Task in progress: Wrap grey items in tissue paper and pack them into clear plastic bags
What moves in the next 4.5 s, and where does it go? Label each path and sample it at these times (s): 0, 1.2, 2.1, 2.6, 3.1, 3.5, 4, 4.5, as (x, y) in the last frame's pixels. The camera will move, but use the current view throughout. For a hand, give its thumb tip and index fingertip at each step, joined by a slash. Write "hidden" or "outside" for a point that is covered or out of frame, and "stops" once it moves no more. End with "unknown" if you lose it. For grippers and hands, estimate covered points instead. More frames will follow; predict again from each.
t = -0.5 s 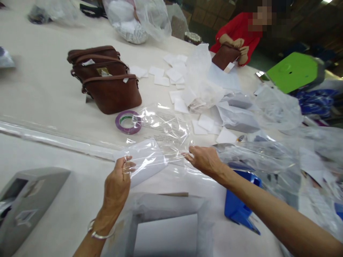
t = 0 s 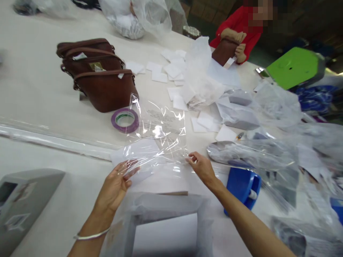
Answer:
clear plastic bag with printed warning: (158, 136) (186, 173) (189, 177) (192, 181) (170, 164) (168, 160) (165, 165) (167, 160)
grey item wrapped in tissue paper: (162, 227) (162, 227) (162, 227) (170, 222) (169, 224) (172, 221) (165, 231) (165, 216)
left hand: (131, 166)/(131, 162) (136, 192)/(138, 191) (142, 190)/(147, 192) (139, 189)/(137, 193) (135, 195)/(130, 201) (138, 202)/(135, 203) unknown
right hand: (188, 158)/(189, 157) (187, 171)/(189, 168) unknown

